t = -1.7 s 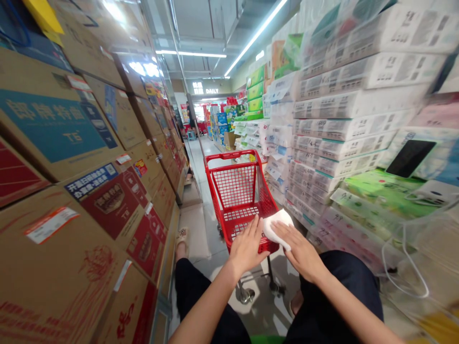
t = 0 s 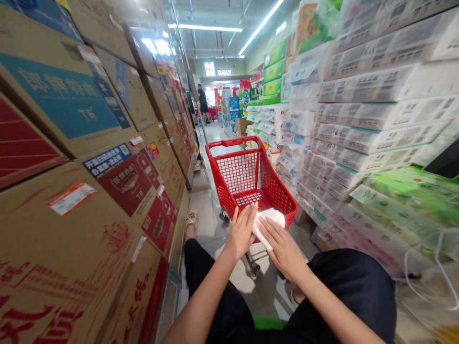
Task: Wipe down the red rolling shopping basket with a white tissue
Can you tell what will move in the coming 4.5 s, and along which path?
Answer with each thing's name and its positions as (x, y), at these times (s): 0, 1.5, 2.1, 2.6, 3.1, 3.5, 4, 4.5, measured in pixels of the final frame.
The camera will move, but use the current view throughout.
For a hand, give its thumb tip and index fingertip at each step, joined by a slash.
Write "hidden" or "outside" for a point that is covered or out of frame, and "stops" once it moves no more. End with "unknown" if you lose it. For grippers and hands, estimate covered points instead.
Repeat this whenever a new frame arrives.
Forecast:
red rolling shopping basket: (249, 186) (258, 188) (261, 188) (255, 187) stops
white tissue: (268, 226) (275, 226) (283, 226) (268, 228) (268, 226) (292, 212) (282, 224) (285, 220)
left hand: (253, 229)/(257, 205) (255, 230)/(263, 204) (258, 233)/(260, 205) (248, 229)/(253, 205) (248, 227)/(252, 205) (254, 232)/(253, 205) (255, 234)/(249, 205) (264, 235)/(263, 208)
right hand: (270, 246)/(259, 225) (279, 239)/(265, 222) (288, 242)/(274, 223) (270, 244)/(254, 223) (272, 241)/(255, 219) (298, 228)/(282, 210) (290, 244)/(273, 222) (291, 241)/(278, 217)

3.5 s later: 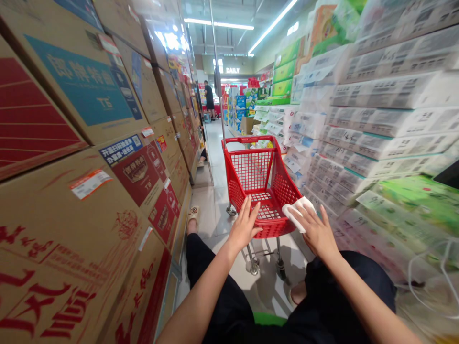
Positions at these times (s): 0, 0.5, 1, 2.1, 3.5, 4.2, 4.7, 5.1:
red rolling shopping basket: (260, 186) (262, 188) (263, 185) (260, 190) (258, 190) (265, 186) (274, 187) (288, 193)
white tissue: (299, 212) (290, 223) (292, 219) (283, 225) (281, 220) (271, 211) (277, 210) (262, 217)
left hand: (260, 229)/(261, 203) (261, 232)/(257, 203) (270, 234)/(270, 207) (245, 220)/(241, 199) (267, 249)/(267, 220) (263, 226)/(256, 200) (254, 227)/(248, 200) (248, 224)/(241, 199)
right hand: (305, 228)/(289, 210) (296, 243)/(281, 221) (298, 240)/(286, 216) (294, 243)/(278, 224) (279, 237)/(265, 227) (273, 225)/(258, 211) (270, 222)/(257, 210) (269, 228)/(253, 213)

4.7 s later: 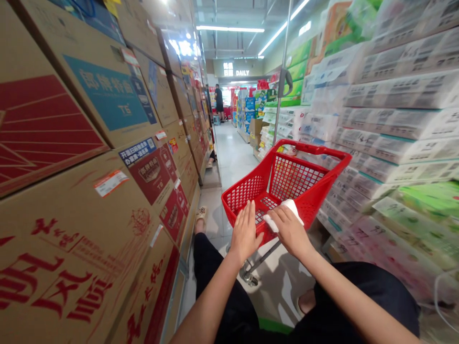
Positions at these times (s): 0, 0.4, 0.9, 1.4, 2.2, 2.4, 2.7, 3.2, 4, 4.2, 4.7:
red rolling shopping basket: (281, 191) (295, 197) (307, 198) (311, 198) (307, 197) (307, 198) (307, 199) (305, 199) (305, 203) (304, 203) (298, 201)
white tissue: (284, 214) (268, 221) (274, 224) (284, 225) (315, 212) (299, 220) (322, 211) (336, 206) (339, 211) (362, 205) (378, 198)
left hand: (260, 230)/(254, 203) (254, 227)/(247, 201) (259, 225)/(258, 202) (264, 229)/(266, 205) (266, 232)/(276, 218) (266, 232)/(276, 218) (267, 231)/(276, 219) (268, 234)/(277, 219) (295, 234)/(304, 214) (294, 235)/(304, 215) (294, 233)/(300, 214)
right hand: (276, 226)/(263, 214) (275, 232)/(259, 216) (278, 239)/(262, 221) (290, 244)/(273, 220) (318, 234)/(300, 210) (306, 241)/(289, 216) (327, 233)/(307, 209) (338, 227)/(321, 204) (349, 234)/(333, 208) (365, 228)/(348, 202) (380, 223)/(364, 196)

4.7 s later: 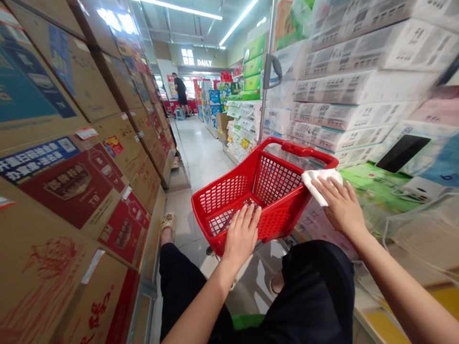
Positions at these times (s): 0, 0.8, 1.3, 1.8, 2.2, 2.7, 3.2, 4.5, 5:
white tissue: (321, 184) (296, 191) (288, 197) (275, 204) (277, 206) (279, 205) (270, 210) (273, 205) (260, 213)
left hand: (256, 228)/(260, 209) (249, 230)/(258, 209) (249, 230)/(258, 210) (246, 231)/(255, 211) (248, 233)/(256, 211) (252, 233)/(261, 211) (239, 240)/(246, 218) (228, 241)/(239, 218) (222, 242)/(224, 216)
right hand: (324, 206)/(311, 184) (306, 207)/(288, 191) (296, 211)/(279, 194) (283, 219)/(266, 202) (287, 223)/(269, 203) (284, 223)/(267, 204) (273, 225)/(258, 208) (273, 221)/(258, 205) (260, 227)/(245, 211)

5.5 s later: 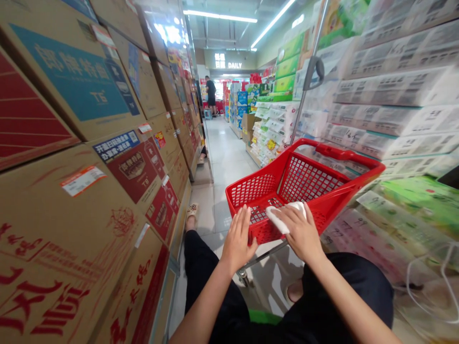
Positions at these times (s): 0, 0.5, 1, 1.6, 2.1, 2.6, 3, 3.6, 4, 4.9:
red rolling shopping basket: (294, 193) (295, 192) (295, 193) (295, 193) (296, 194) (295, 197) (290, 198) (282, 202) (275, 203) (272, 205)
white tissue: (285, 215) (277, 217) (276, 218) (283, 216) (302, 205) (311, 205) (312, 203) (312, 209) (321, 209) (354, 195)
left hand: (252, 237)/(250, 211) (249, 232)/(245, 208) (250, 233)/(255, 210) (271, 236)/(267, 208) (257, 229)/(265, 209) (258, 227)/(260, 204) (271, 224)/(276, 203) (273, 226)/(279, 205) (263, 225)/(273, 206) (285, 218)/(297, 198)
right hand: (282, 229)/(267, 211) (279, 231)/(265, 213) (279, 230)/(264, 214) (280, 232)/(270, 211) (300, 218)/(290, 202) (307, 221)/(296, 202) (307, 215)/(297, 199) (312, 227)/(300, 203) (321, 233)/(309, 206) (344, 216)/(341, 189)

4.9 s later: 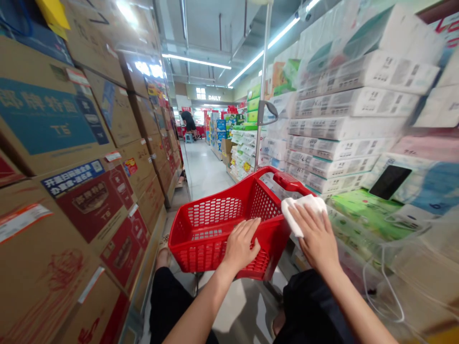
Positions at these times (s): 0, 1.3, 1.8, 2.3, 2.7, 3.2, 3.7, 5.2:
white tissue: (303, 211) (303, 215) (304, 210) (295, 221) (284, 235) (360, 204) (291, 227) (304, 219)
left hand: (253, 239)/(261, 218) (269, 236)/(278, 213) (269, 235)/(279, 212) (268, 236)/(278, 213) (269, 236)/(278, 212) (270, 239)/(279, 213) stops
right hand: (300, 231)/(292, 207) (289, 228)/(303, 211) (289, 224)/(302, 208) (282, 235)/(294, 218) (277, 247)/(280, 230) (343, 216)/(365, 202) (280, 243)/(287, 226) (296, 236)/(302, 219)

